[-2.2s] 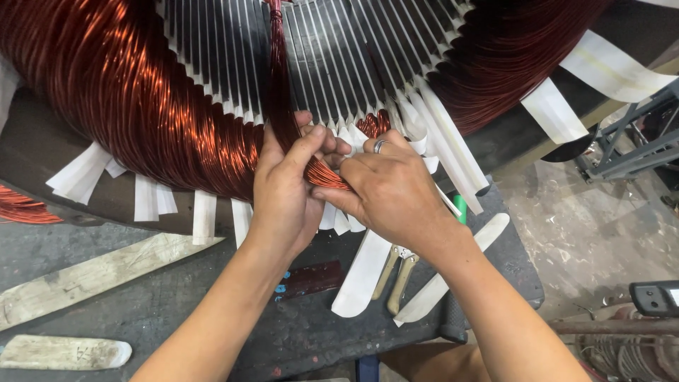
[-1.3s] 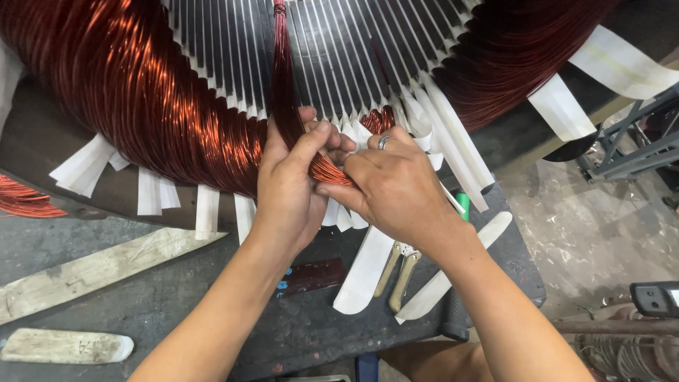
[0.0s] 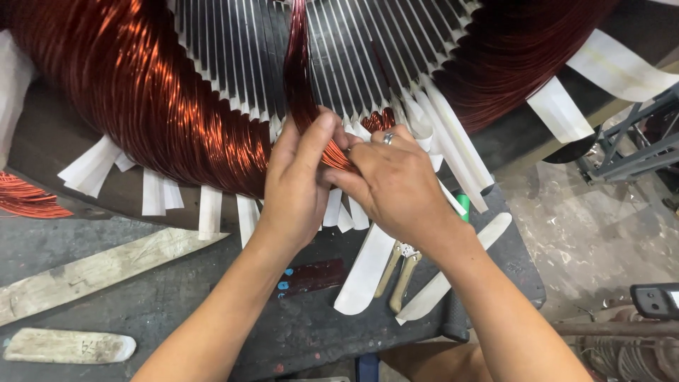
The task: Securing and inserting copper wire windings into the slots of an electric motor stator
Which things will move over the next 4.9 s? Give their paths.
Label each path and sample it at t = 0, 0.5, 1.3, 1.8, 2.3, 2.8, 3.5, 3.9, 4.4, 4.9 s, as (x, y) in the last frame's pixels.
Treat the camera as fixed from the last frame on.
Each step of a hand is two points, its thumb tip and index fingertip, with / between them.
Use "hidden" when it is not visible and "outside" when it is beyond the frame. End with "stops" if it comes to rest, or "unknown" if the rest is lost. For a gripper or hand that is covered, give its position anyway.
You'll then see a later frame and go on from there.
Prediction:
tied copper wire coil: (309, 122) (306, 132) (302, 126) (301, 127) (303, 131) (314, 134) (306, 141) (306, 145) (298, 129) (309, 148)
left hand: (324, 119)/(333, 121) (331, 134)/(333, 137) (328, 127)/(332, 134) (323, 127)/(335, 144) (322, 124)/(336, 146) (335, 139)/(353, 155) (325, 134)/(341, 157) (322, 138)/(340, 173) (320, 124)/(326, 153) (327, 144)/(341, 172)
right hand: (327, 181)/(349, 164) (323, 185)/(353, 172) (323, 182)/(350, 172) (325, 181)/(344, 155) (326, 182)/(359, 178) (338, 193)/(363, 177) (330, 189)/(365, 188) (333, 197)/(372, 198) (318, 179)/(348, 178) (333, 195)/(368, 194)

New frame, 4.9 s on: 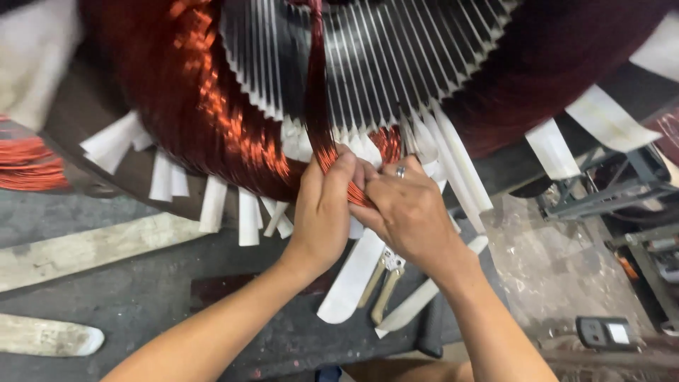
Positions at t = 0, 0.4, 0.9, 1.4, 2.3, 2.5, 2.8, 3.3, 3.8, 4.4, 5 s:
tied copper wire coil: (327, 156) (327, 159) (322, 155) (322, 152) (317, 160) (313, 156) (315, 155) (321, 156) (337, 189) (327, 165) (305, 164)
left hand: (346, 154)/(356, 183) (344, 153)/(357, 186) (339, 153)/(352, 182) (336, 151)/(352, 184) (333, 153)/(352, 186) (329, 151)/(351, 187) (330, 151)/(351, 188) (331, 152)/(353, 188) (328, 217)/(299, 173) (353, 231)/(332, 173) (369, 211)/(303, 197)
right hand: (343, 205)/(375, 207) (347, 206)/(376, 209) (343, 204)/(378, 210) (340, 204)/(375, 209) (363, 204)/(374, 193) (419, 182)/(407, 170) (422, 186)/(417, 178) (448, 247)/(451, 243) (461, 307)/(445, 291) (352, 227)/(378, 184) (347, 198)/(369, 180)

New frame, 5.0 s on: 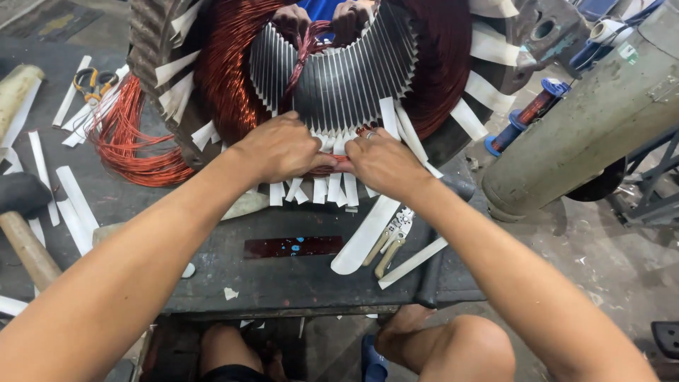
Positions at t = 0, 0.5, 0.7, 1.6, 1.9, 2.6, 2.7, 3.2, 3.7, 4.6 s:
tied copper wire coil: (302, 143) (312, 152) (298, 149) (311, 126) (320, 144) (321, 150) (327, 143) (318, 149) (337, 153) (345, 154)
left hand: (340, 167)/(303, 165) (331, 128)/(323, 129) (294, 80)/(294, 74) (317, 85)/(297, 70) (318, 71)/(308, 98) (342, 161)/(313, 147) (344, 159)/(310, 148) (354, 172)/(319, 162) (352, 136)/(329, 135) (336, 132)/(307, 112)
right hand: (337, 168)/(355, 158) (337, 170)/(352, 162) (316, 170)/(335, 157) (317, 138)/(344, 153) (334, 160)/(356, 157) (343, 160)/(358, 165) (342, 158)/(357, 163) (350, 174)/(367, 161) (354, 166)/(366, 163) (355, 165)/(371, 169)

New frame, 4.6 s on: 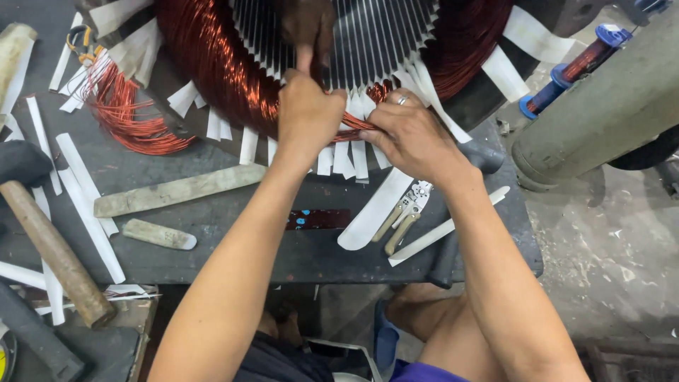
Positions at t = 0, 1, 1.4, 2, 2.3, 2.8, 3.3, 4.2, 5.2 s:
tied copper wire coil: (348, 119) (330, 109) (330, 109) (330, 109) (330, 109) (343, 88) (350, 91) (332, 90) (300, 82)
wide white insulation paper strip: (375, 209) (342, 204) (333, 231) (307, 196) (323, 182) (314, 142) (322, 98) (312, 53) (298, 29)
left hand: (339, 92)/(305, 68) (327, 221)/(321, 185) (314, 200)/(314, 189) (268, 218)/(275, 223) (267, 220)/(275, 224) (265, 218)/(274, 224) stops
right hand: (359, 132)/(379, 136) (347, 192)/(340, 191) (313, 172)/(317, 142) (308, 157)/(331, 121) (317, 134)/(327, 113) (299, 94)/(311, 72) (323, 58)/(323, 50) (292, 19)/(313, 20) (311, 73)/(297, 59)

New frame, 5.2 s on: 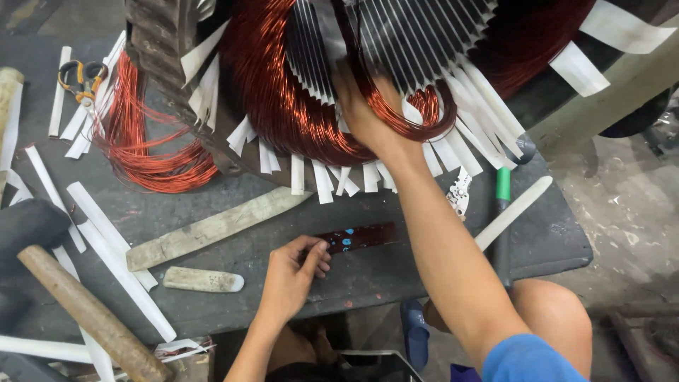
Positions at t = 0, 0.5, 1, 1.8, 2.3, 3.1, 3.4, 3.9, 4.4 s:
tied copper wire coil: (384, 109) (385, 112) (394, 110) (388, 107) (441, 80) stops
wide white insulation paper strip: (336, 48) (337, 66) (342, 59) (337, 47) (336, 49) (336, 51) (339, 46) (342, 45) (341, 69)
right hand: (358, 92)/(339, 79) (381, 105)/(356, 80) (351, 86)/(348, 107) (337, 51)/(351, 8) (333, 54)/(327, 50) (337, 68)/(333, 43) (336, 56)/(338, 39) (343, 73)/(326, 60) (368, 193)/(365, 166)

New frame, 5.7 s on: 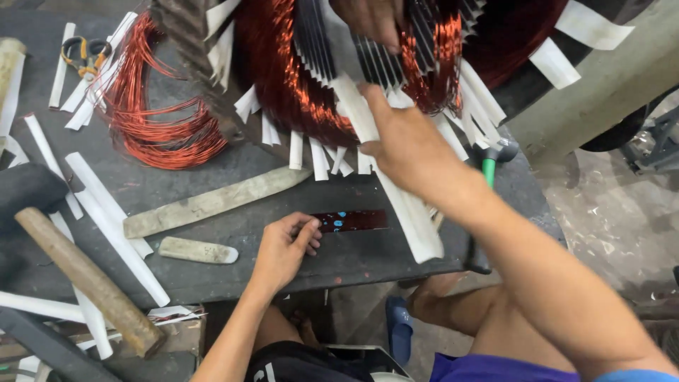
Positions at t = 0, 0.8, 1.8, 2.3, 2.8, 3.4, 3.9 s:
folded white insulation paper strip: (390, 175) (382, 151) (364, 117) (358, 59) (346, 53) (344, 48) (337, 48)
right hand: (368, 156)/(363, 112) (358, 125)/(328, 68) (321, 39)/(345, 68) (333, 38)/(352, 46) (335, 44)/(332, 48) (335, 29)/(325, 29) (313, 26)/(323, 34)

